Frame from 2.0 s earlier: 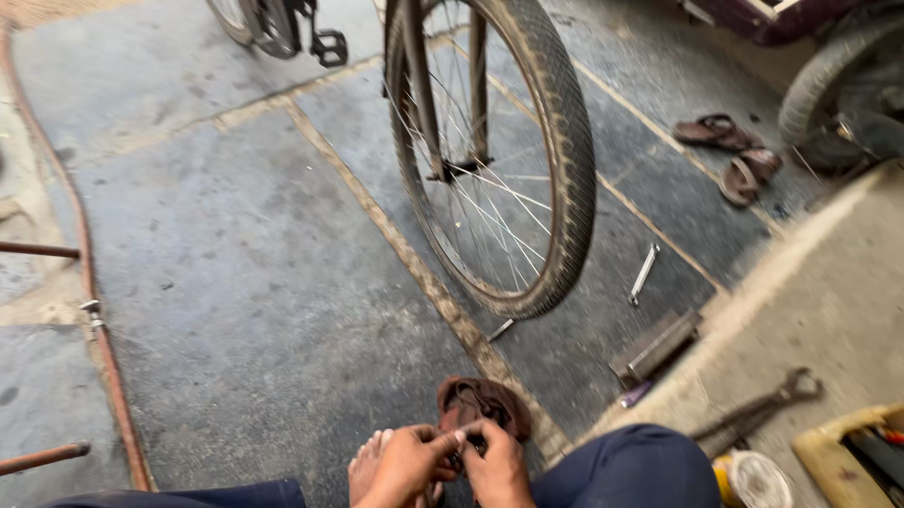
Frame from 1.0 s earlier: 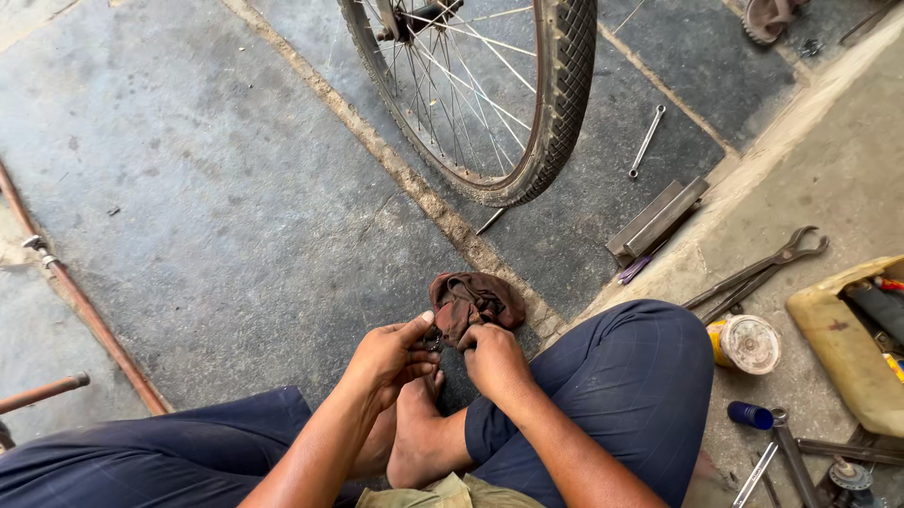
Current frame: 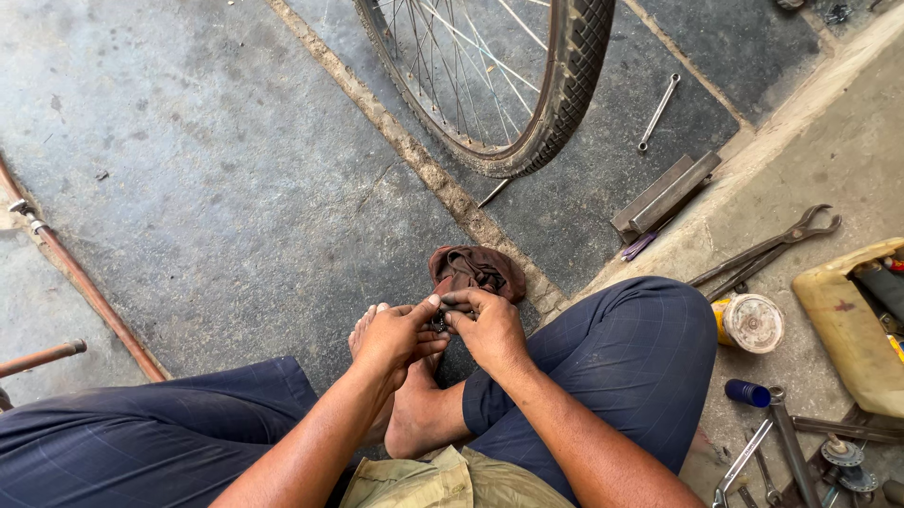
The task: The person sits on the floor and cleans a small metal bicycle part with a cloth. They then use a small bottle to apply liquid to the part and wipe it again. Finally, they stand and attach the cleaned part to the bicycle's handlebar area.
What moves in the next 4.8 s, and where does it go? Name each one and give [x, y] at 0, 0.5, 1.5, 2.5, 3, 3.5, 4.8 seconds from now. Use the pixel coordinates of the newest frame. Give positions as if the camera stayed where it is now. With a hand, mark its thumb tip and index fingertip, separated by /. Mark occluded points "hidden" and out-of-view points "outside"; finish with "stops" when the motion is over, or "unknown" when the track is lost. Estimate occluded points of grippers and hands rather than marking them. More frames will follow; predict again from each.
left hand: [429, 298]/[438, 314] [432, 299]/[439, 315] [438, 303]/[441, 323] [450, 315]/[429, 334] [446, 318]/[424, 331] unknown
right hand: [451, 316]/[447, 301] [451, 315]/[446, 301] [447, 319]/[448, 307] [455, 322]/[452, 312] [457, 314]/[453, 314] [434, 304]/[429, 298] [451, 312]/[451, 302]

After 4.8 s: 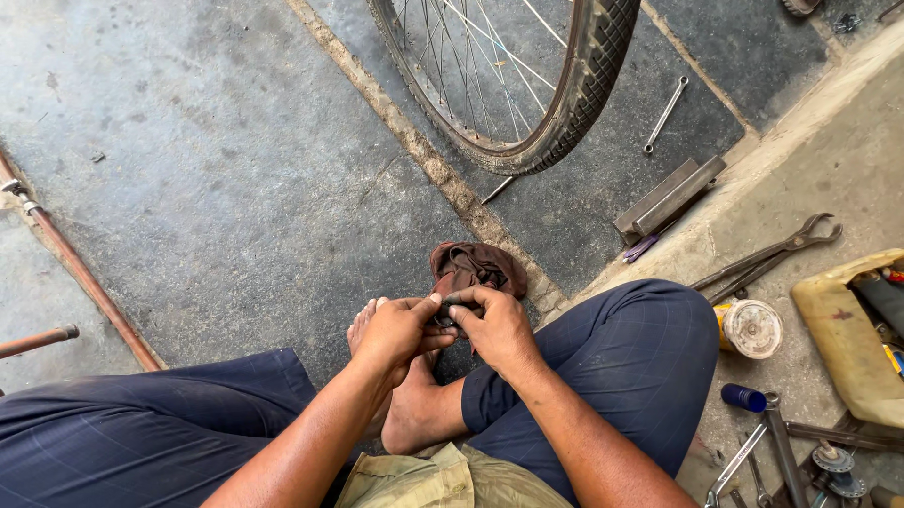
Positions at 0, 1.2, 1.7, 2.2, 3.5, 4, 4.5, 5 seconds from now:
left hand: [436, 295]/[450, 309] [432, 293]/[443, 307] [427, 293]/[430, 311] [425, 285]/[432, 294] [423, 283]/[427, 300] stops
right hand: [454, 310]/[454, 300] [460, 307]/[451, 299] [470, 328]/[467, 323] [458, 290]/[450, 280] [443, 302]/[437, 283] [438, 302]/[439, 275] stops

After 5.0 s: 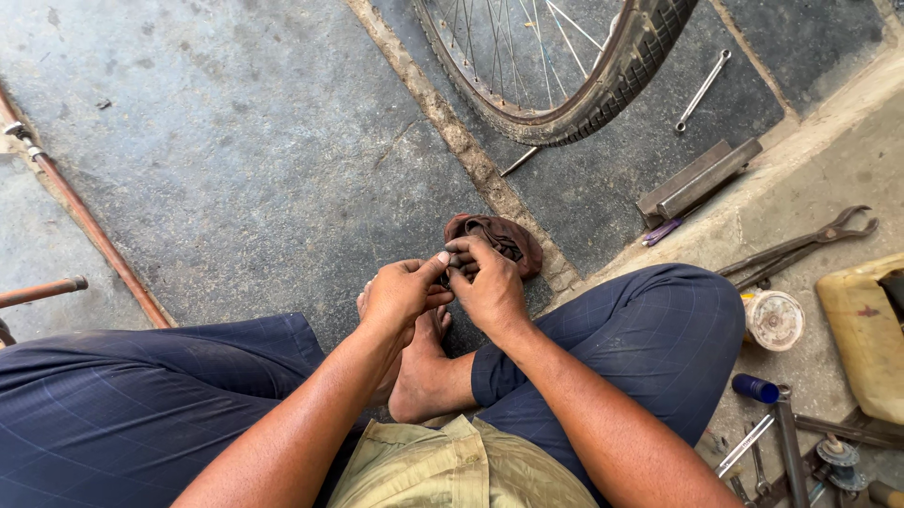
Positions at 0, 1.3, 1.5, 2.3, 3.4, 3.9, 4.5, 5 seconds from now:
small metal bearing ring: [446, 277] [441, 270] [443, 271] [440, 255] [424, 244] stops
left hand: [442, 254]/[444, 271] [432, 251]/[442, 265] [438, 252]/[444, 269] [434, 238]/[439, 243] [411, 224]/[425, 236] [414, 226]/[428, 241] stops
right hand: [448, 269]/[451, 246] [447, 265]/[451, 254] [443, 265]/[449, 261] [462, 242]/[457, 237] [445, 249]/[450, 244] [429, 236]/[435, 231] stops

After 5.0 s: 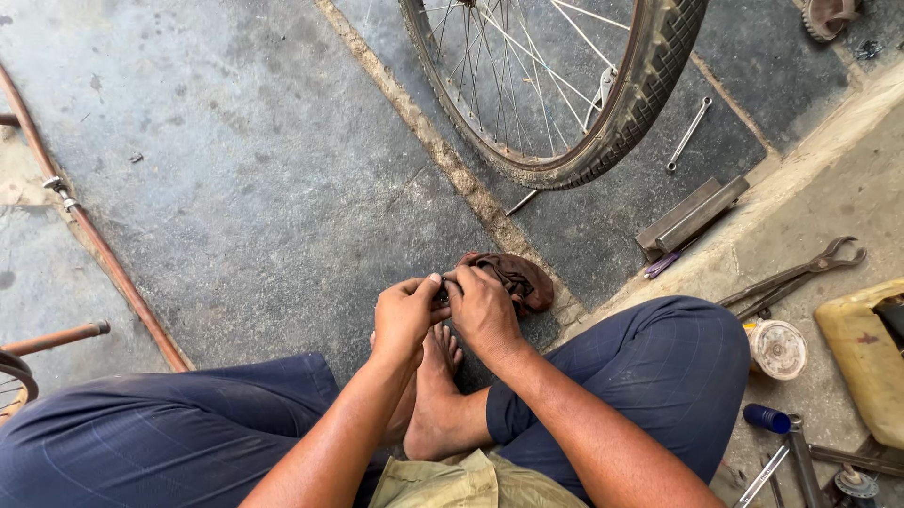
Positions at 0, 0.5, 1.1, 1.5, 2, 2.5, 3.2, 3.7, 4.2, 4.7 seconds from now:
small metal bearing ring: [442, 292] [448, 296] [448, 299] [448, 290] [447, 279] [448, 265] [449, 264] [447, 270] [451, 270] [441, 281]
left hand: [434, 277]/[444, 286] [438, 279]/[444, 289] [439, 285]/[441, 291] [436, 284]/[434, 286] [428, 277]/[435, 277] [435, 274]/[435, 261] stops
right hand: [448, 284]/[451, 278] [450, 284]/[448, 285] [446, 284]/[444, 284] [443, 283]/[449, 283] [460, 266]/[451, 267] [464, 268]/[454, 251] [458, 274]/[459, 263] [455, 278]/[457, 268] [460, 272]/[458, 258] [457, 279]/[453, 264]

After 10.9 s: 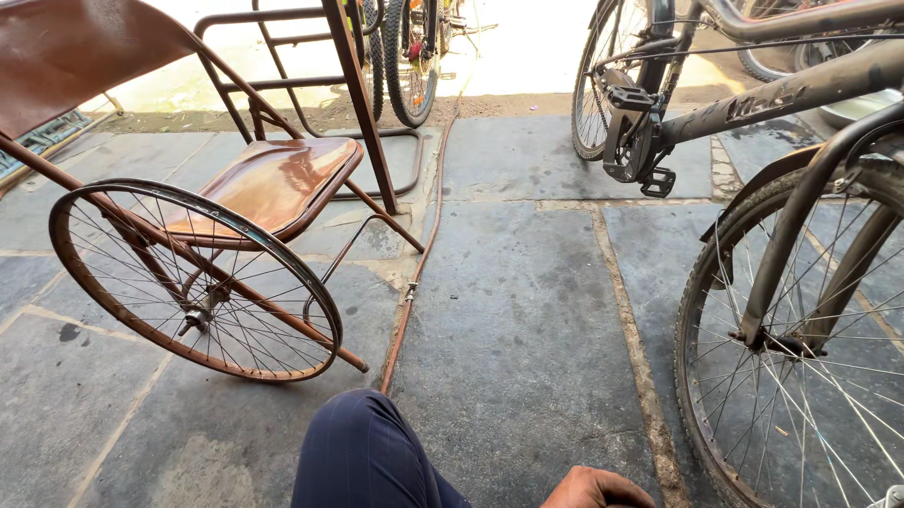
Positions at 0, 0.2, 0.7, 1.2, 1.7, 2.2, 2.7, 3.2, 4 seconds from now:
small metal bearing ring: hidden hidden [650, 496] [667, 504] outside outside stops
left hand: [642, 505]/[644, 500] outside [644, 495]/[642, 491] [652, 497]/[657, 491] [659, 507]/[669, 502] outside/[657, 507] outside [642, 501]/[648, 504] [647, 507]/[652, 503]
right hand: [658, 485]/[662, 473] [658, 472]/[660, 457] outside/[669, 507] outside outside outside outside outside outside

